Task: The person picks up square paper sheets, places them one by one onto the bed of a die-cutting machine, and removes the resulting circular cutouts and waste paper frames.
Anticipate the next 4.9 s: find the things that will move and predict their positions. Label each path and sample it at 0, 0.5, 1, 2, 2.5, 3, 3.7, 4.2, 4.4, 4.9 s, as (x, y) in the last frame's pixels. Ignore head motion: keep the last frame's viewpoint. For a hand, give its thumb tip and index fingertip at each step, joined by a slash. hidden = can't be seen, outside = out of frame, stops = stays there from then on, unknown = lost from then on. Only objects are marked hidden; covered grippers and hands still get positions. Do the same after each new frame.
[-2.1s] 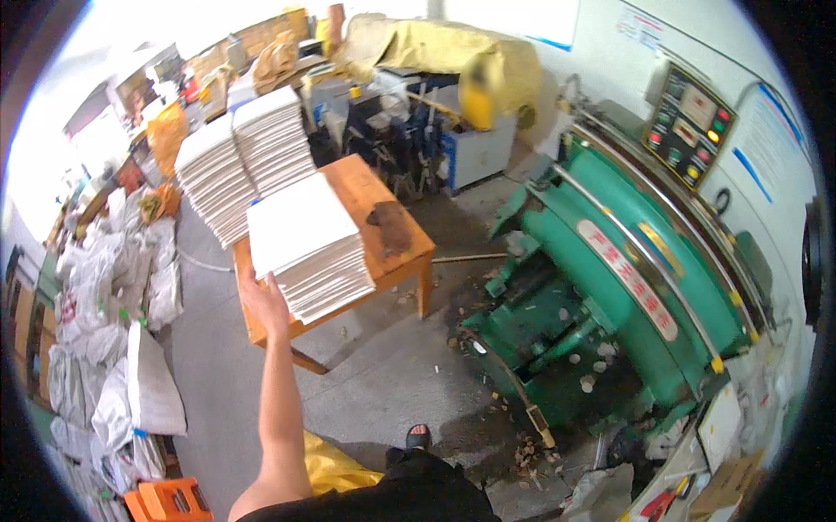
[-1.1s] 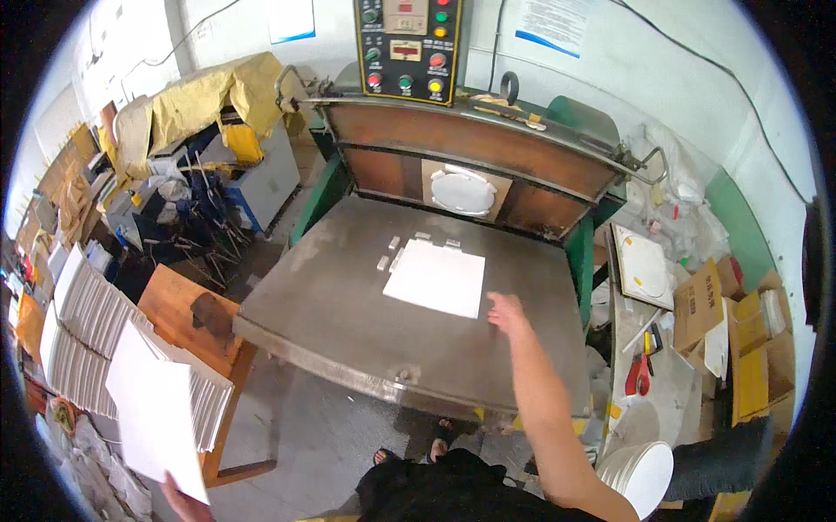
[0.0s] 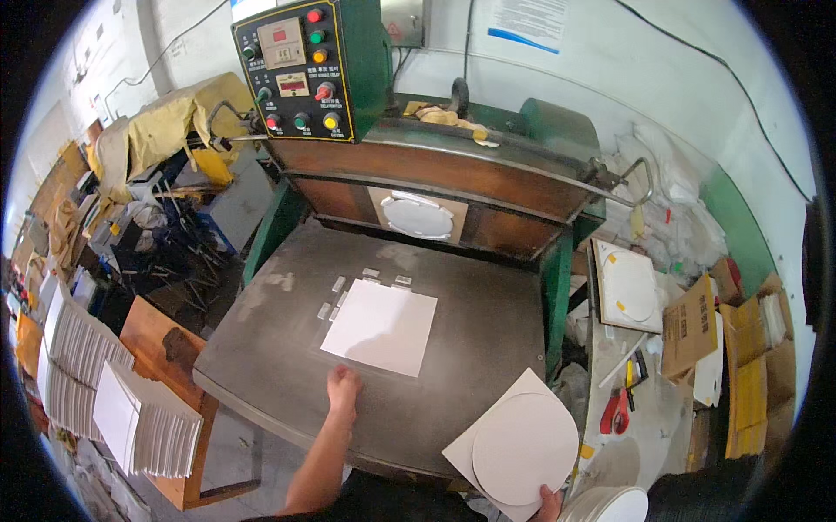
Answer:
white paper sheet: (520, 445) (510, 485) outside outside outside stops
white paper sheet: (380, 328) (380, 326) (381, 321) (381, 321) (381, 321) (381, 321) (381, 321) (381, 321) (374, 323) (456, 286)
white paper sheet: hidden hidden hidden hidden hidden (117, 454) (122, 420) (124, 454) (117, 461) (366, 378)
left hand: (353, 368)/(352, 363) (421, 349)/(411, 318) (493, 472)/(504, 462) outside (601, 521)/(598, 512) (362, 452)/(360, 440) (122, 458)/(126, 459) (144, 507)/(140, 499) (129, 503)/(130, 492) (362, 410)/(363, 399)
right hand: (547, 483)/(551, 473) outside outside unknown

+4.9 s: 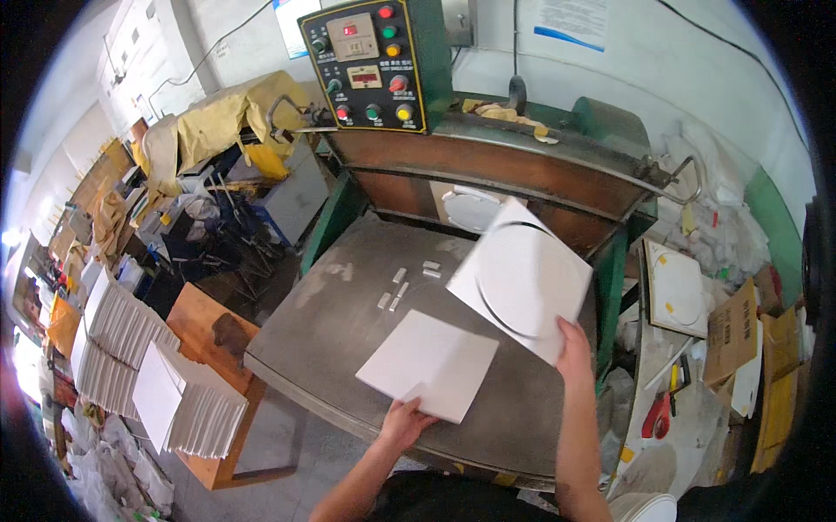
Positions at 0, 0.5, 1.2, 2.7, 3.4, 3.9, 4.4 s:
white paper sheet: (522, 279) (550, 435) (536, 500) outside stops
white paper sheet: (428, 364) (453, 316) (461, 327) hidden hidden hidden hidden
white paper sheet: hidden hidden hidden (162, 446) (149, 398) (137, 424) (282, 400)
left hand: (418, 397)/(419, 387) (454, 364)/(441, 348) (521, 388)/(523, 394) (577, 488)/(579, 480) (166, 426)/(170, 428) (153, 459)/(155, 449) (260, 412)/(265, 385)
right hand: (562, 319)/(556, 310) (573, 480)/(578, 468) outside outside (498, 464)/(494, 466) (451, 489)/(457, 487) (484, 442)/(480, 422)

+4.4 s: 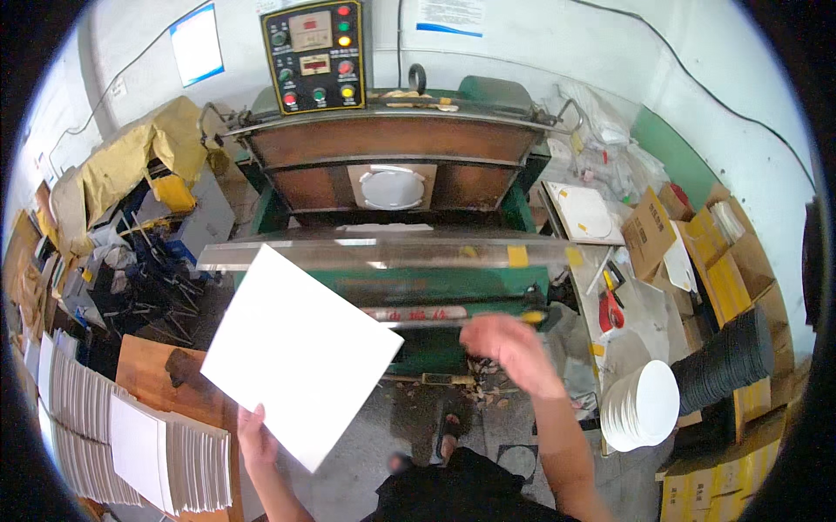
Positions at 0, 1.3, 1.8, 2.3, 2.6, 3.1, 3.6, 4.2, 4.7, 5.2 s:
white paper sheet: hidden (530, 313) (560, 375) (575, 421) (636, 399) (657, 409) (657, 400) stops
white paper sheet: (300, 355) (397, 271) (392, 274) (401, 277) (401, 277) (401, 277) hidden hidden hidden hidden
white paper sheet: hidden hidden hidden hidden hidden hidden (181, 514) (139, 474) (151, 505) (125, 461)
white paper frame with round hole: hidden hidden hidden (569, 437) (603, 519) outside hidden hidden hidden hidden
left hand: (264, 408)/(256, 384) (385, 311)/(390, 309) (439, 283)/(431, 266) (545, 405)/(552, 397) (609, 390)/(609, 382) (640, 409)/(636, 403) (532, 412)/(527, 409) (167, 500)/(169, 507) outside (166, 470)/(160, 441)
right hand: (488, 335)/(475, 324) (575, 328)/(570, 319) (596, 403)/(597, 389) (587, 465)/(581, 460) outside outside (560, 471)/(552, 475) (489, 438)/(490, 440) (489, 443)/(489, 450) (454, 436)/(455, 432)

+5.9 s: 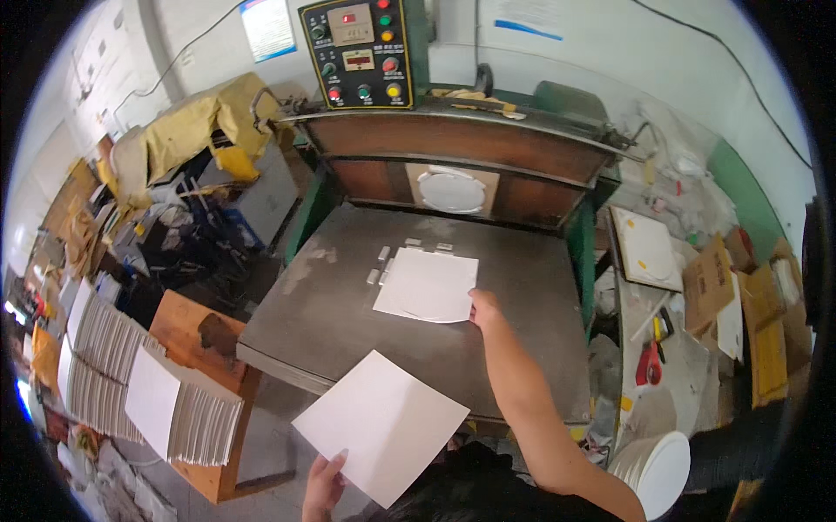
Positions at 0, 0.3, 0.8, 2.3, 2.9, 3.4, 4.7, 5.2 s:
white paper sheet: (428, 284) (428, 276) (546, 351) (559, 459) (670, 457) stops
white paper sheet: (380, 425) (424, 367) (421, 288) (424, 272) stops
white paper sheet: hidden hidden hidden hidden hidden hidden (165, 451) (251, 402)
white paper frame with round hole: hidden hidden hidden (554, 463) outside hidden hidden hidden
left hand: (340, 456)/(343, 446) (387, 412)/(391, 402) (407, 323)/(408, 323) (537, 427)/(539, 428) (648, 444)/(648, 439) (618, 443)/(619, 432) (184, 494)/(189, 487) (238, 449)/(235, 435)
right hand: (467, 289)/(467, 291) (464, 282)/(461, 281) (585, 382)/(580, 368) (560, 498)/(557, 488) outside outside (478, 461)/(481, 464) (467, 330)/(467, 327)

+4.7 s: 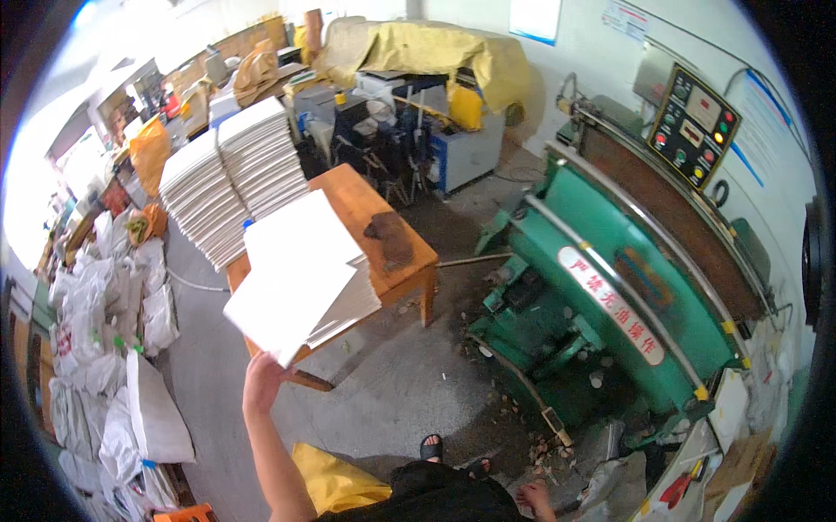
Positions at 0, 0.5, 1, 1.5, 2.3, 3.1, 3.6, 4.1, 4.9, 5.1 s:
white paper sheet: (614, 307) (614, 307) (605, 312) (672, 385) (641, 454) outside outside outside stops
white paper sheet: (289, 295) (469, 316) (570, 389) (612, 315) (625, 323) (625, 323) (625, 323) hidden hidden hidden
left hand: (259, 346)/(269, 341) (402, 349)/(397, 332) (514, 407)/(515, 398) (584, 335)/(583, 334) (638, 373)/(638, 371) (611, 495)/(615, 493) outside outside (259, 293)/(253, 297) (248, 295)/(250, 295)
right hand: (520, 483)/(518, 487) (632, 371)/(627, 370) (620, 332)/(615, 332) (672, 429)/(668, 422) (622, 509)/(625, 504) outside outside outside (531, 479)/(531, 478) (527, 465)/(524, 464)

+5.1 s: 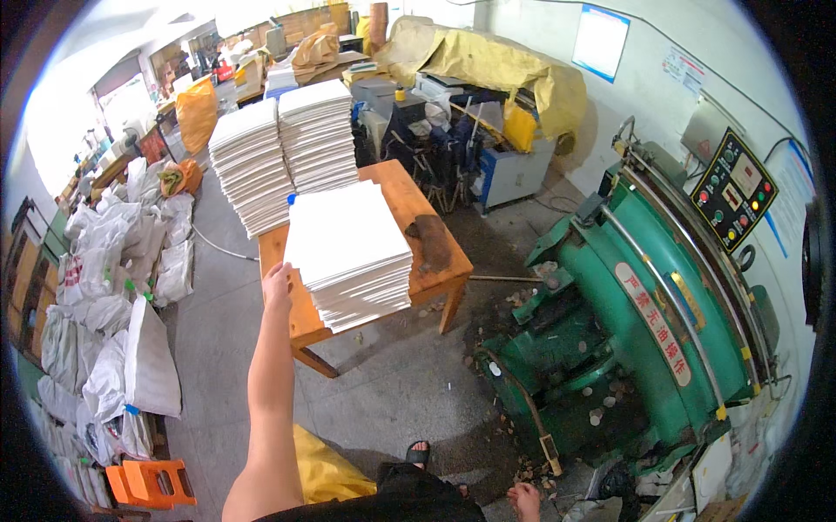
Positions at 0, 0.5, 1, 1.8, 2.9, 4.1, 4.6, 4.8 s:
white paper sheet: hidden hidden (614, 356) (660, 453) (604, 521) outside outside outside
white paper sheet: (342, 232) (323, 238) (544, 410) (621, 356) (661, 384) hidden hidden hidden
white paper frame with round hole: hidden hidden hidden hidden (606, 517) outside hidden hidden
left hand: (284, 266)/(286, 267) (292, 286)/(299, 284) (494, 420)/(492, 407) (598, 377)/(596, 380) (626, 474)/(619, 471) outside outside/(590, 521) (505, 418)/(505, 414)
right hand: (515, 487)/(512, 486) (587, 463)/(587, 458) (635, 386)/(631, 390) (656, 495)/(657, 489) outside outside outside outside

